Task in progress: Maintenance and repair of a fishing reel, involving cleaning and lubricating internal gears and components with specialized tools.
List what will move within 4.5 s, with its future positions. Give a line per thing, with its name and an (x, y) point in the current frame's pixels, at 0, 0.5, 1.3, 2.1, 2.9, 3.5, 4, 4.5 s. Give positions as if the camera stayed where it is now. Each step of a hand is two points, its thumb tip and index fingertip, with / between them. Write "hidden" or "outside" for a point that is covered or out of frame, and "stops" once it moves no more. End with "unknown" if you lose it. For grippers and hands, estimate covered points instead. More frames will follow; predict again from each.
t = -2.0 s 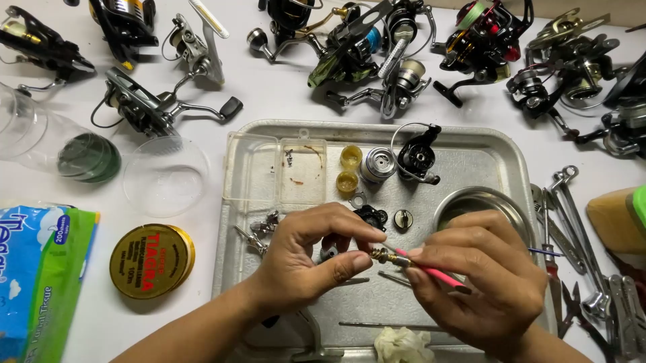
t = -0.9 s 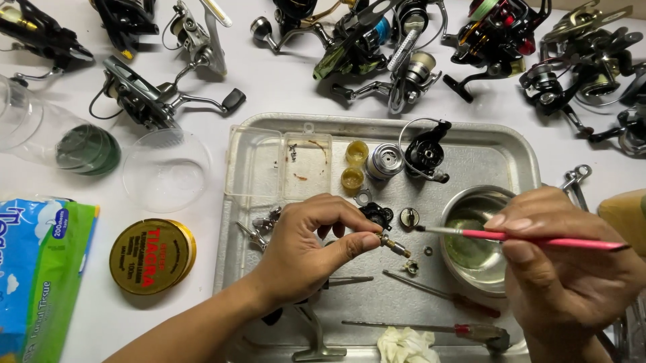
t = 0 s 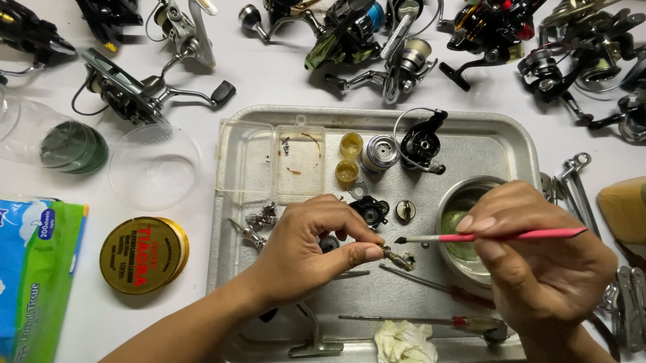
pink-handled paintbrush: (491, 236) (482, 241) (507, 197) (270, 135) (288, 139) stops
brass pinion gear with steel sleeve: (398, 259) (398, 258) (397, 298) (382, 328) (379, 281) (376, 231) (395, 250) (402, 261)
left hand: (383, 251)/(378, 247) (384, 254)/(382, 249) (391, 288)/(388, 282) (379, 320)/(383, 308) (374, 270)/(377, 262) (360, 223)/(360, 224) (378, 251)/(373, 243) (390, 267)/(384, 253)
right hand: (488, 237)/(483, 227) (480, 248)/(473, 234) (516, 206)/(513, 179) (271, 149)/(260, 134) (278, 127)/(279, 113) (376, 245)/(401, 229) (396, 251)/(402, 240) (397, 258)/(404, 250)

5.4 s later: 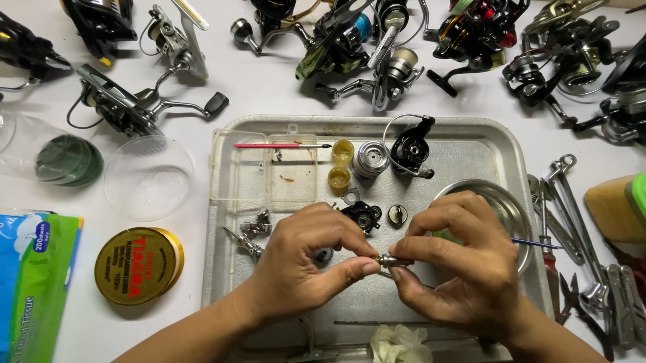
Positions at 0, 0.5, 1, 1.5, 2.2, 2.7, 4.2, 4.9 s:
brass pinion gear with steel sleeve: (392, 261) (392, 259) (395, 262) (394, 261) (390, 256) (389, 257) (391, 256) (386, 248)
left hand: (382, 267)/(371, 260) (380, 265)/(371, 258) (381, 265)/(372, 258) (377, 259)/(373, 258) (374, 254)/(366, 257) (373, 253)/(366, 257) (374, 255)/(369, 254) (372, 249)/(367, 245)
right hand: (390, 258)/(396, 249) (396, 259)/(400, 248) (386, 262)/(391, 249) (393, 257)/(398, 248) (395, 257)/(399, 246) (394, 257)/(399, 246) (399, 253)/(405, 245) (409, 252)/(423, 228)

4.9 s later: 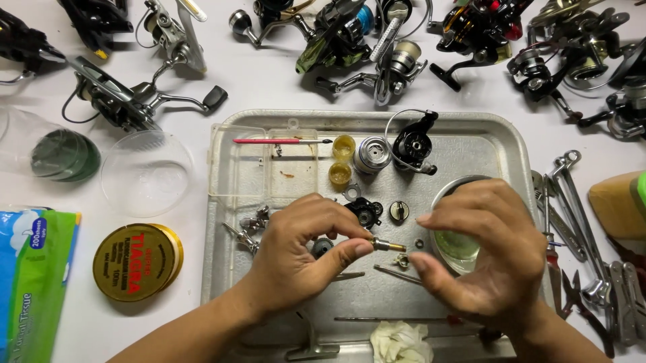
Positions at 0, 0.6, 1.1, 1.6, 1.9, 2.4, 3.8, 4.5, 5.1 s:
brass pinion gear with steel sleeve: (387, 245) (359, 203) (358, 200) (360, 214) (365, 221) (373, 238) (444, 228) (443, 250) (442, 282)
black reel body with silver foot: (303, 325) (303, 325) (303, 325) (303, 325) (303, 325) (303, 325) (306, 288) (298, 291) (326, 281)
thin steel reel main shaft: (348, 275) (348, 275) (348, 275) (348, 275) (348, 275) (348, 275) (348, 275) (343, 286) (334, 267)
left hand: (373, 246)/(368, 242) (340, 206)/(339, 207) (338, 201)/(337, 198) (341, 213)/(339, 211) (343, 222)/(343, 217) (351, 233)/(353, 227) (322, 304)/(318, 261) (308, 297)/(309, 272) (337, 294)/(335, 261)
right hand: (410, 250)/(424, 225) (434, 223)/(441, 219) unknown

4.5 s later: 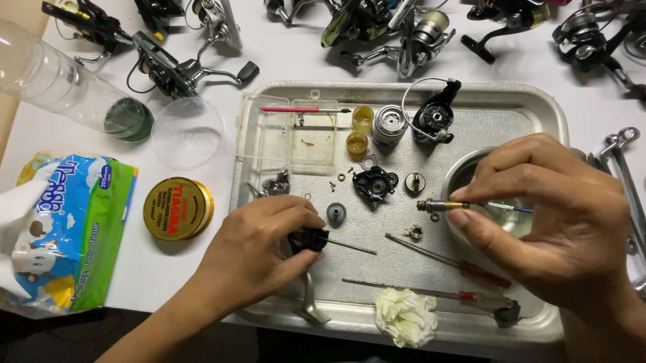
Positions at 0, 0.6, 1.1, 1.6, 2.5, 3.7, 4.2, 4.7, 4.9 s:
brass pinion gear with steel sleeve: (442, 206) (435, 233) (413, 233) (366, 255) (356, 245) (346, 223) hidden hidden hidden
black reel body with silver foot: (307, 243) (331, 234) (333, 236) (326, 236) (320, 236) stops
thin steel reel main shaft: (351, 246) (343, 226) (352, 226) (349, 222) (343, 223) (325, 231) (308, 235) stops
left hand: (317, 252)/(319, 228) (342, 249)/(342, 218) (346, 247)/(346, 221) (337, 242)/(340, 218) (330, 241)/(335, 216) (333, 247)/(332, 216) (260, 228)/(262, 223) (276, 236)/(272, 230) (277, 240)/(273, 231)
right hand: (447, 209)/(462, 199) (443, 237)/(451, 225) (420, 235)/(427, 228) (376, 259)/(375, 247) (363, 254)/(362, 239) (356, 230)/(360, 219) (358, 232)/(354, 221) (338, 244)/(341, 216) (339, 245)/(343, 216)

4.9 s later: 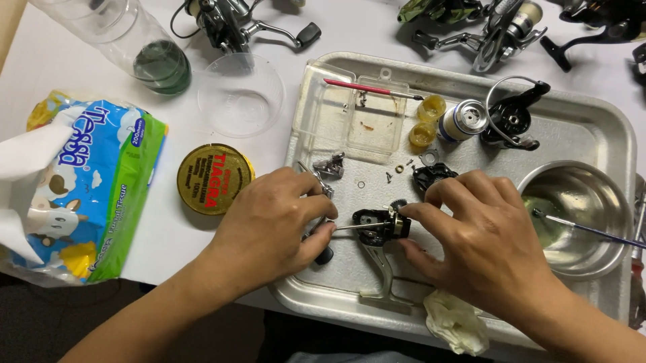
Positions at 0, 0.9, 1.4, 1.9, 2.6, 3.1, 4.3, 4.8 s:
thin steel reel main shaft: (356, 226) (356, 229) (352, 228) (340, 220) (342, 222) (345, 221) (356, 221) (354, 233)
left hand: (334, 227)/(329, 217) (335, 240)/(323, 222) (325, 237)/(317, 225) (299, 219)/(293, 227) (309, 233)/(303, 209) (312, 223)/(298, 217) (323, 210)/(311, 223) (324, 231)/(316, 230)
right hand: (400, 239)/(411, 210) (399, 239)/(411, 214) (396, 234)/(411, 216) (396, 235)/(410, 215) (396, 234)/(410, 214) (398, 232)/(410, 214) (397, 232)/(409, 211) (402, 240)/(416, 227)

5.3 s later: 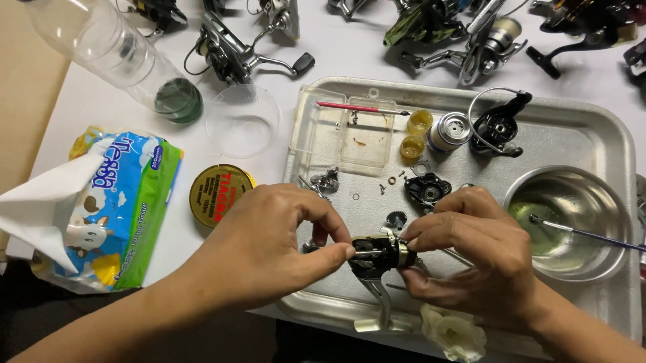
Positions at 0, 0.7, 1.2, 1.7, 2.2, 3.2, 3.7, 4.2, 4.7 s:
black reel body with silver foot: (378, 256) (416, 242) (416, 239) (416, 239) (430, 229) (391, 230) (392, 238) stops
thin steel reel main shaft: (369, 253) (399, 237) (396, 233) (399, 232) (476, 236) (429, 234) (432, 238) (436, 243) hidden
crumpled white tissue: (452, 333) (452, 333) (452, 333) (452, 333) (452, 333) (452, 333) (452, 333) (478, 310) (499, 255)
left hand: (350, 248)/(346, 248) (375, 228)/(368, 235) (372, 222)/(364, 229) (378, 220)/(369, 224) (407, 233)/(399, 213) (362, 183)/(382, 165) (370, 226)/(388, 197) (484, 331)/(498, 295) (507, 268)/(525, 270)
right hand: (397, 257)/(417, 246) (420, 243)/(443, 240) (420, 239)/(446, 238) (421, 242)/(444, 238) (430, 235)/(445, 220) (408, 243)/(418, 228) (405, 256)/(421, 242) (522, 317)/(510, 306) (529, 255)/(531, 249)

